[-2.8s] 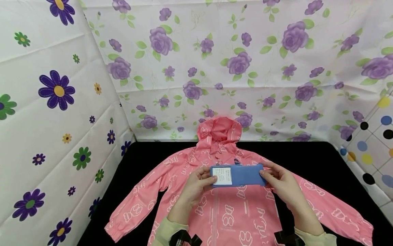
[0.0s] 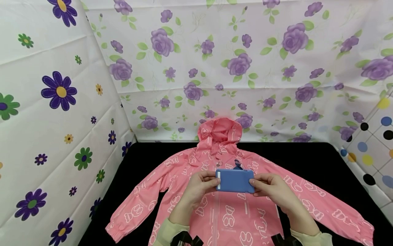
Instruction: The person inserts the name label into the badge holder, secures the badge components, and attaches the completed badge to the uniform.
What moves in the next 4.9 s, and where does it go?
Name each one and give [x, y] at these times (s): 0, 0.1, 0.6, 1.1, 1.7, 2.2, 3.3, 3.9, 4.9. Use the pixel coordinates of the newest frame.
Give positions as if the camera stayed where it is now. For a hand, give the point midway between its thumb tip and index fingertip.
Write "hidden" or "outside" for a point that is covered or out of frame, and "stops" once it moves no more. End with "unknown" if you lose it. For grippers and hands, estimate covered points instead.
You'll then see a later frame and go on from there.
blue badge holder: [235, 181] [235, 181] [235, 181] [235, 181] [235, 182] [235, 182] [223, 176] [221, 175] [220, 174]
left hand: [217, 176] [217, 176] [218, 177] [219, 178] [219, 180] [219, 179] [214, 171] [212, 171] [210, 169]

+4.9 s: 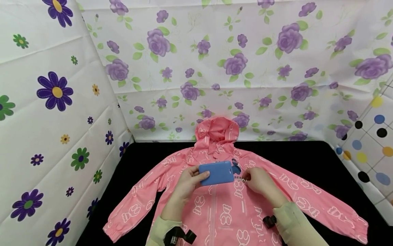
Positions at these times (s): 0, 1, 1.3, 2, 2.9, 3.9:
metal badge clip with clear strap: [243, 180] [242, 181] [242, 179] [249, 172] stops
right hand: [241, 179] [238, 181] [239, 179] [248, 169] [246, 167] [245, 165]

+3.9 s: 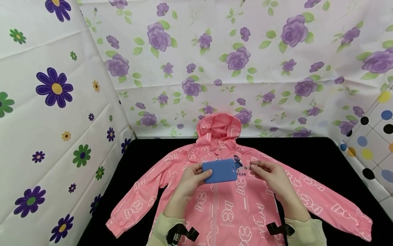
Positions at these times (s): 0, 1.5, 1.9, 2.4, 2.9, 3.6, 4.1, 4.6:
blue badge holder: [219, 171] [220, 172] [221, 173] [233, 182] [228, 183] [222, 190] [221, 191] [217, 194]
metal badge clip with clear strap: [249, 167] [242, 170] [242, 170] [238, 173] [237, 174] [235, 176] stops
left hand: [210, 167] [211, 168] [210, 167] [208, 164] [216, 167] [221, 177] [222, 180] [223, 182]
right hand: [247, 162] [240, 166] [240, 165] [236, 169] [234, 169] stops

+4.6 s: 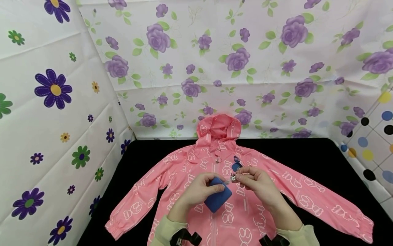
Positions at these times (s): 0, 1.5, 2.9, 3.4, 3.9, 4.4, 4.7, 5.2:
blue badge holder: [217, 195] [218, 201] [218, 196] [218, 201] [217, 199] [217, 200] [217, 202] [216, 205]

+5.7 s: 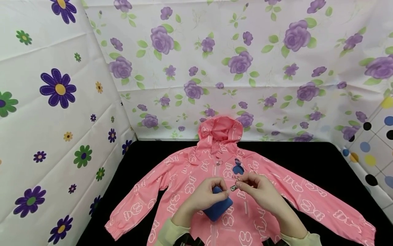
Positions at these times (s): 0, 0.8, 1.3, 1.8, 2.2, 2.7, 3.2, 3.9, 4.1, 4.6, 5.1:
blue badge holder: [217, 204] [219, 194] [221, 196] [218, 198] [219, 197] [221, 197] [222, 197] [224, 196] [223, 195] [223, 195] [226, 195]
metal badge clip with clear strap: [233, 188] [237, 183] [236, 182] [236, 180] [236, 176] [236, 175] [238, 176] [235, 174] stops
left hand: [225, 192] [222, 181] [225, 180] [222, 180] [220, 178] [220, 178] [222, 180] [228, 165] stops
right hand: [234, 182] [237, 176] [237, 178] [238, 176] [238, 172] [239, 171] [240, 171] [237, 170] [237, 169] [236, 167] [237, 166]

